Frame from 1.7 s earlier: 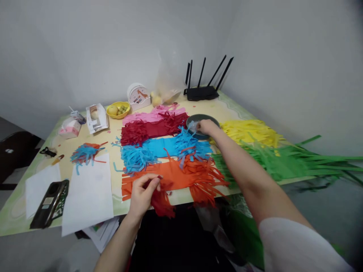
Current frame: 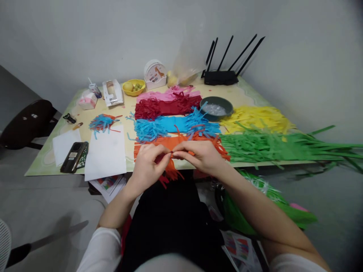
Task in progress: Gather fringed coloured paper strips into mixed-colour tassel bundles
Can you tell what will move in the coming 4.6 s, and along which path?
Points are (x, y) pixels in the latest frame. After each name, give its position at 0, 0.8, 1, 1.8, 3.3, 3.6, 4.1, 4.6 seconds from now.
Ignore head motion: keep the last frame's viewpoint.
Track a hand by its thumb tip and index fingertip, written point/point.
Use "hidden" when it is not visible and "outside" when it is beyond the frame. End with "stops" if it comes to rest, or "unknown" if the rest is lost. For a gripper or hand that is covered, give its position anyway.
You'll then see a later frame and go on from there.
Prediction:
dark red fringed paper strip: (170, 165) (171, 176) (172, 177) (173, 172) (175, 171) (177, 172) (177, 172) (174, 167)
left hand: (170, 153)/(170, 158) (173, 156)/(173, 160) (174, 156)/(173, 154) (174, 155)/(173, 154) (173, 156)/(173, 157) (175, 155)/(174, 157) (178, 157)/(176, 155) (174, 152)/(173, 153)
right hand: (175, 154)/(173, 156) (174, 155)/(174, 155) (176, 152)/(175, 152) (177, 152)/(175, 151) (176, 154)/(176, 152) (176, 156)/(176, 153) (180, 150)/(181, 152) (180, 139)/(179, 140)

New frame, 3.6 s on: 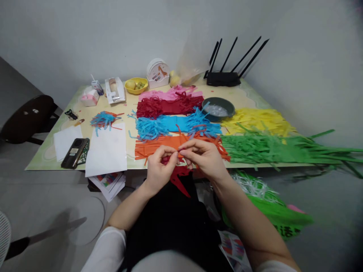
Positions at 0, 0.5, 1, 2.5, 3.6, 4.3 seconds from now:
dark red fringed paper strip: (177, 170) (177, 170) (174, 165) (104, 123) stops
left hand: (177, 153)/(176, 155) (180, 154)/(178, 153) (176, 149)/(174, 151) (170, 105)/(166, 100) (169, 99)/(167, 97) (157, 82)/(158, 80)
right hand: (178, 153)/(178, 151) (183, 147)/(183, 150) (183, 137)/(181, 138) (174, 100)/(175, 98) (175, 96)/(176, 94) unknown

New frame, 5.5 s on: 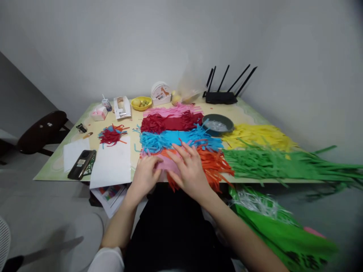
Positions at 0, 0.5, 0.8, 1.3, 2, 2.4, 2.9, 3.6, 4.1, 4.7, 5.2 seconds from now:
pink fringed paper strip: (166, 162) (175, 175) (186, 173) (185, 174) (184, 177) (182, 172) stops
left hand: (157, 167)/(162, 163) (160, 168)/(160, 166) (173, 168)/(174, 166) (173, 170)/(169, 170) (164, 171)/(167, 170) (171, 170)/(168, 164) (166, 165)/(168, 166) (173, 170)/(170, 169) (167, 169)/(171, 172) (174, 172)/(169, 171) (171, 171)/(174, 171)
right hand: (173, 165)/(170, 153) (193, 171)/(184, 169) (196, 170)/(189, 170) (203, 169)/(190, 162) (201, 173)/(193, 172) (195, 170)/(188, 157) (204, 171)/(194, 170) (197, 169)/(194, 165) (199, 171)/(196, 172) (193, 172)/(193, 172) (195, 171)/(191, 171)

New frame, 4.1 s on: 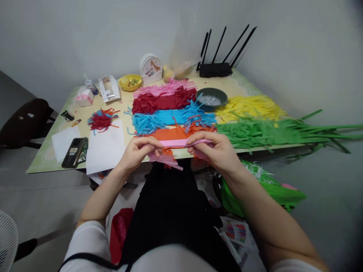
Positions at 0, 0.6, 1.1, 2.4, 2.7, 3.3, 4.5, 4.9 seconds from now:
pink fringed paper strip: (174, 144) (174, 147) (174, 144) (175, 147) (176, 146) (184, 152) (161, 130) (166, 129)
left hand: (158, 146)/(163, 148) (166, 148)/(161, 148) (162, 148)/(166, 147) (168, 146)/(173, 144) (165, 147)/(173, 147) (168, 150)/(175, 150) (155, 118)/(156, 120) (165, 114)/(164, 118)
right hand: (191, 144)/(187, 145) (185, 146)/(185, 146) (186, 145)/(183, 145) (187, 147)/(180, 146) (188, 146)/(181, 148) (183, 155)/(174, 150) (207, 89)/(205, 91) unknown

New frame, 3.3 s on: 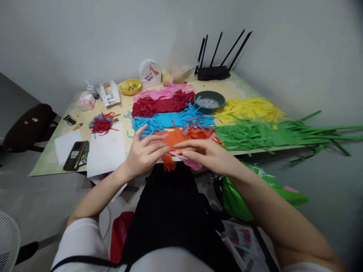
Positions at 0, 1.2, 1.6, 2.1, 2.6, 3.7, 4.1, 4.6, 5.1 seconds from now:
pink fringed paper strip: (179, 155) (158, 135) (163, 132) (161, 138) (163, 142) (169, 147) (167, 154) (163, 157) (166, 161)
left hand: (164, 153)/(171, 153) (151, 123)/(153, 125) (162, 119)/(162, 122) (159, 127)/(159, 129) (161, 131)/(160, 134) (169, 137)/(169, 138) (169, 147)/(170, 148) (166, 149)/(167, 152) (167, 151)/(168, 153)
right hand: (178, 159)/(170, 153) (204, 93)/(202, 95) unknown

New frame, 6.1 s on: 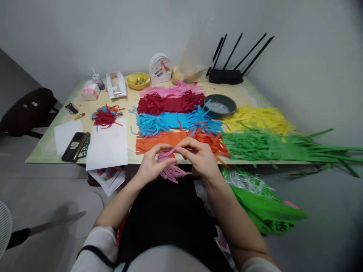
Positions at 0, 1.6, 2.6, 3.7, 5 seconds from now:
pink fringed paper strip: (170, 164) (105, 123) stops
yellow fringed paper strip: hidden hidden (270, 107) (259, 108) (176, 141)
left hand: (175, 157)/(172, 152) (213, 102)/(218, 100) (261, 117)/(259, 113) (277, 89)/(277, 88) (162, 136)/(166, 129)

